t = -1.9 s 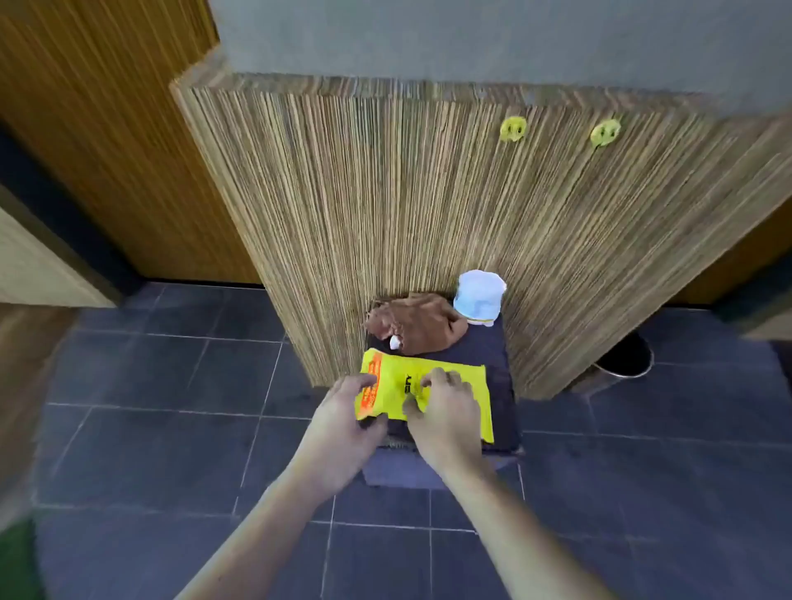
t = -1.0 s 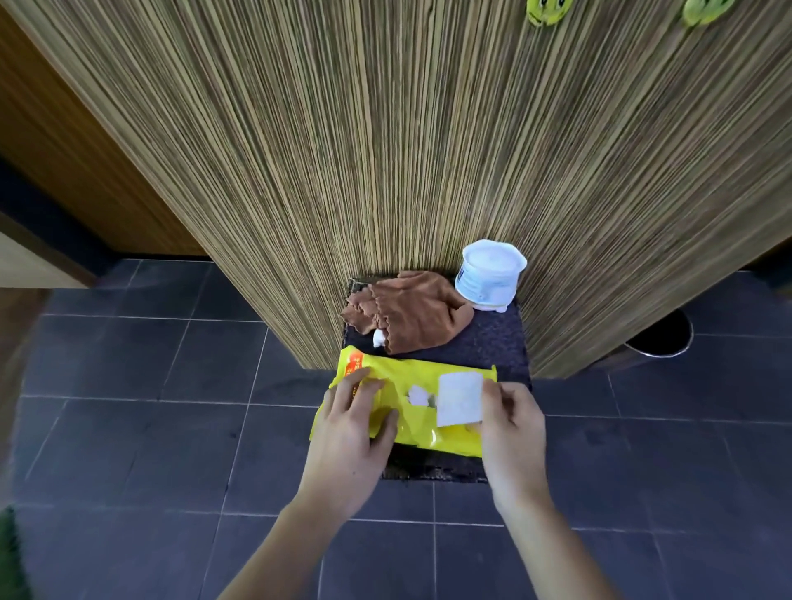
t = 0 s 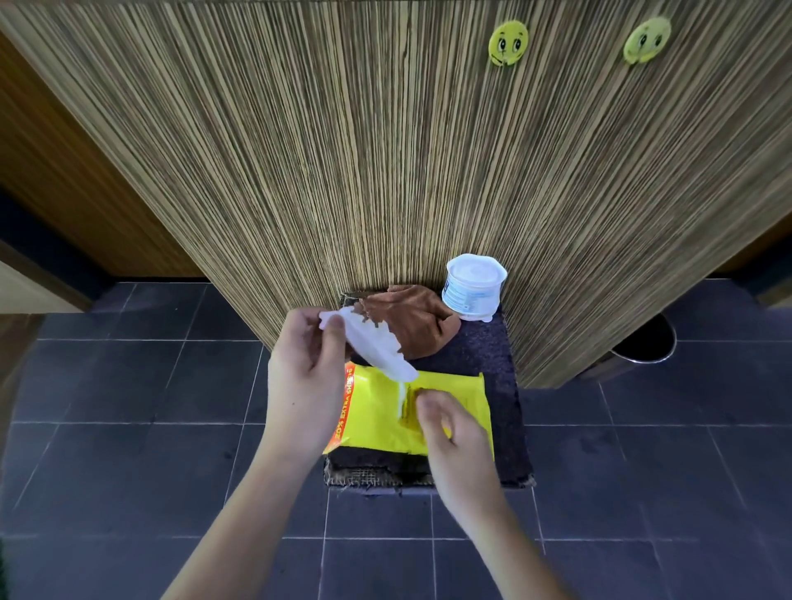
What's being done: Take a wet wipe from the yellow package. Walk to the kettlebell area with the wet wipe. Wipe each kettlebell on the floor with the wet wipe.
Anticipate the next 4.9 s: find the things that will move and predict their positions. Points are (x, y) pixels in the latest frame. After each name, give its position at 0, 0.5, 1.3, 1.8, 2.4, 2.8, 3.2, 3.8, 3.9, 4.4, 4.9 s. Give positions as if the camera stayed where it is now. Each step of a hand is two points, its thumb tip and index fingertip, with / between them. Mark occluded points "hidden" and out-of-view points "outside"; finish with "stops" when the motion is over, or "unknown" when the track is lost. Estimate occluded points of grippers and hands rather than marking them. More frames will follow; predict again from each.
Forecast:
yellow wet wipe package: (408, 412) (425, 419) hidden hidden hidden hidden hidden hidden hidden hidden hidden
white wet wipe: (371, 343) (414, 352) hidden hidden hidden hidden hidden outside outside outside outside
left hand: (332, 318)/(340, 325) (391, 352)/(391, 329) unknown
right hand: (418, 404)/(409, 405) (427, 434)/(441, 389) unknown

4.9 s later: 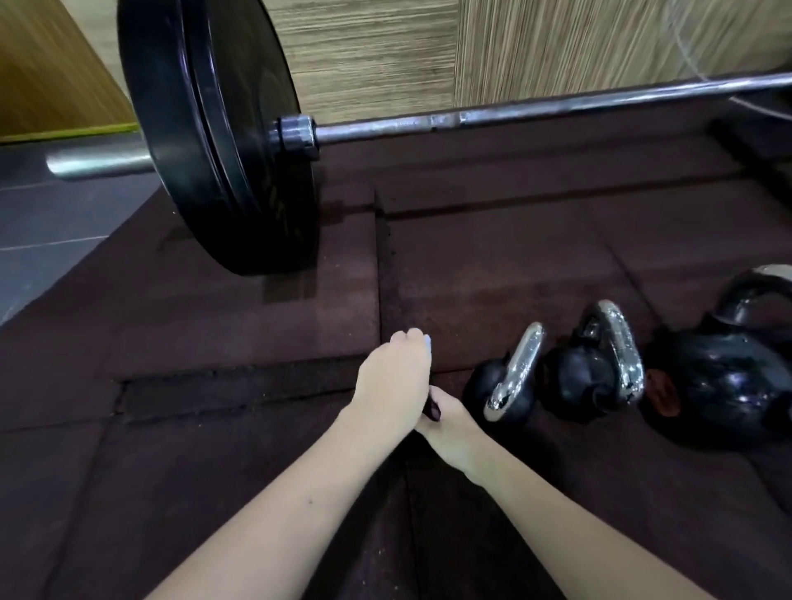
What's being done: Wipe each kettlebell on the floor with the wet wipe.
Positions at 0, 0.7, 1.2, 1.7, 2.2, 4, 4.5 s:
white wet wipe: (427, 341) (424, 340) (374, 426) (430, 342) (394, 377) (364, 452) (434, 410)
left hand: (433, 364)/(420, 362) (418, 343)/(404, 344) (387, 434)/(377, 403) (417, 351)/(407, 345) (409, 382)/(380, 382) (368, 444)/(377, 420) unknown
right hand: (399, 412)/(409, 394) (399, 409)/(407, 389) (405, 407)/(412, 384) (402, 410)/(410, 386) (403, 408)/(412, 384) (413, 426)/(424, 400) (526, 420)/(537, 388)

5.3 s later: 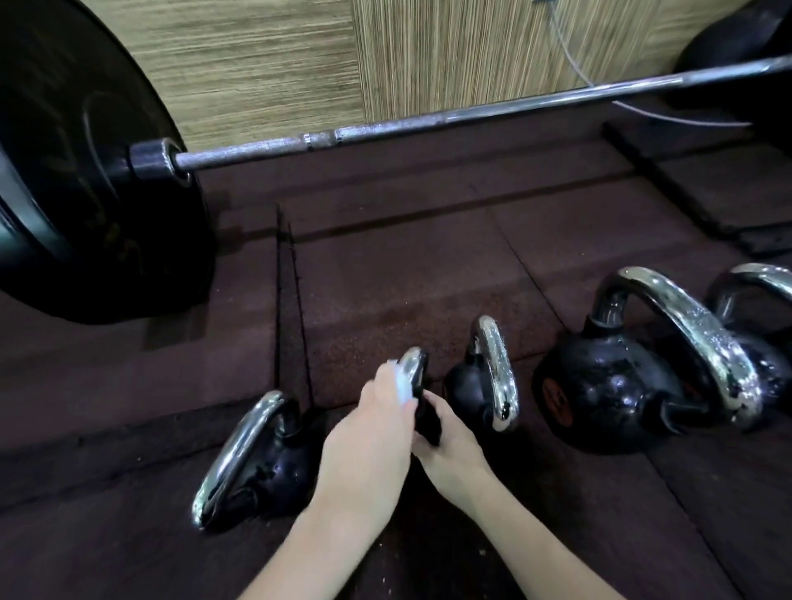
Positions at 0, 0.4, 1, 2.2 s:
white wet wipe: (402, 384) (396, 429) hidden (407, 372)
left hand: (408, 408)/(390, 366) (404, 419)/(387, 393) (438, 355)/(424, 332) (402, 420)/(392, 385)

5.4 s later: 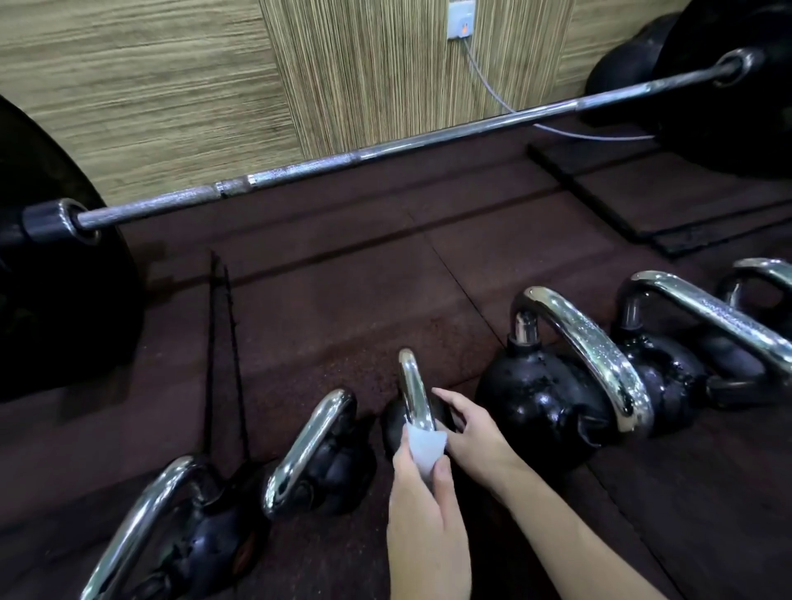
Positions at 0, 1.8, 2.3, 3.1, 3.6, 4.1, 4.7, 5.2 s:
white wet wipe: (426, 448) (412, 375) (422, 383) (532, 282) (625, 362) (643, 437) (659, 408) (599, 298)
left hand: (448, 443)/(425, 432) (394, 363)/(385, 357) (439, 396)/(409, 361) (534, 275)/(521, 248) (603, 326)/(585, 343) (638, 427)/(622, 404) (650, 393)/(612, 390) (607, 290)/(569, 322)
right hand: (417, 425)/(427, 390) (416, 423)/(428, 393) (421, 423)/(429, 395) (607, 459)/(597, 459) (582, 414)/(587, 388) (588, 399)/(590, 382) (589, 419)/(588, 389) (586, 410)/(588, 385)

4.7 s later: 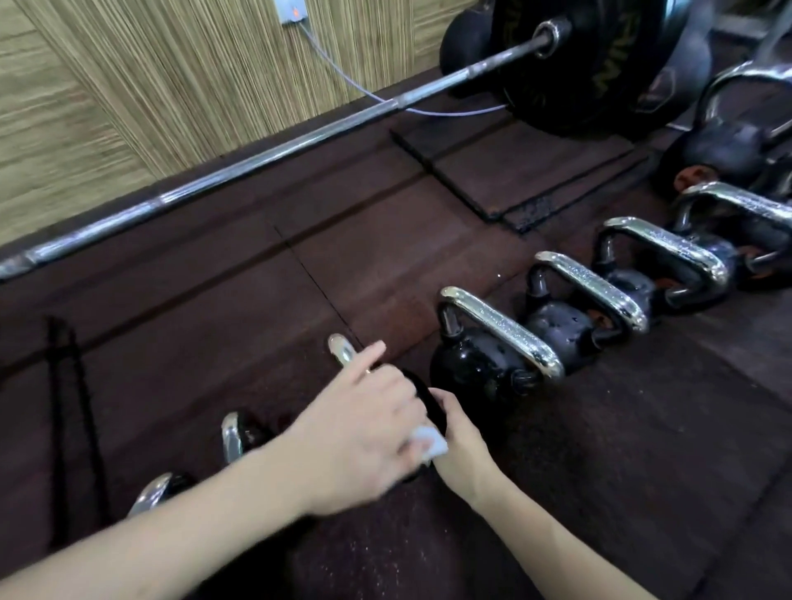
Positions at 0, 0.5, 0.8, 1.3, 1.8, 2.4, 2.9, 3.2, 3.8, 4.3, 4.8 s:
white wet wipe: (429, 442) (374, 346) (426, 447) (399, 381) (385, 389) (391, 265) (578, 376) (497, 309) hidden hidden (479, 309)
left hand: (418, 432)/(396, 431) (378, 339)/(352, 374) (412, 447)/(404, 427) (399, 381)/(373, 402) (380, 356)/(369, 385) (380, 234)/(383, 285) (565, 368)/(539, 369) (488, 305)/(472, 316) (566, 361)/(543, 368) (525, 332)/(513, 341) (482, 292)/(467, 310)
right hand: (421, 432)/(422, 401) (418, 424)/(422, 398) (402, 421)/(421, 397) (418, 421)/(427, 394) (416, 417)/(427, 391) (514, 411)/(533, 382) (513, 404)/(519, 383) (485, 410)/(512, 364) (504, 388)/(513, 362) (492, 408)/(508, 362) (484, 405)/(522, 344)

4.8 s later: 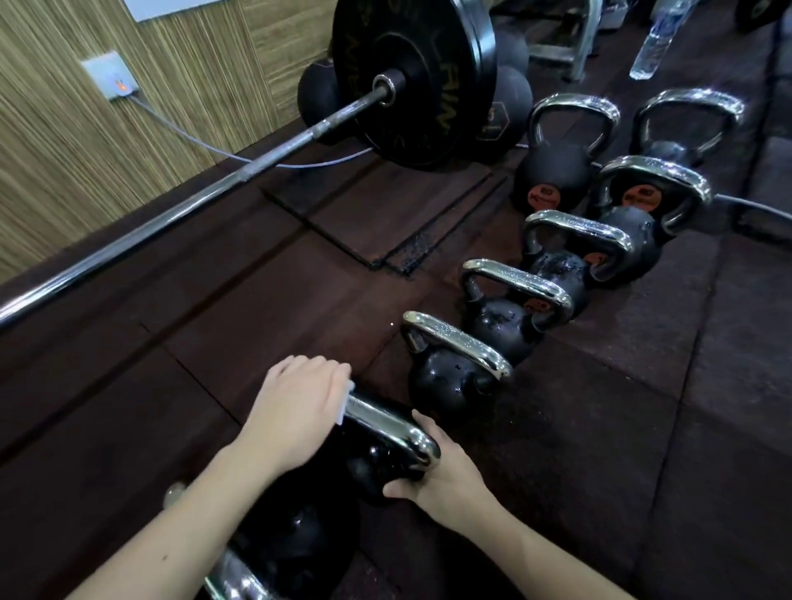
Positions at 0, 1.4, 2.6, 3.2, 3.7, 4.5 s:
white wet wipe: (344, 401) hidden (438, 308) (444, 321) (445, 326) (445, 336)
left hand: (342, 382)/(332, 403) (473, 348)/(466, 353) (431, 302)/(428, 329) (442, 312)/(437, 333) (492, 333)/(482, 352) (444, 311)/(435, 329)
right hand: (381, 493)/(413, 406) (459, 402)/(472, 365) (452, 406)/(465, 348) (461, 412)/(468, 358) (456, 400)/(465, 349) (455, 405)/(467, 353)

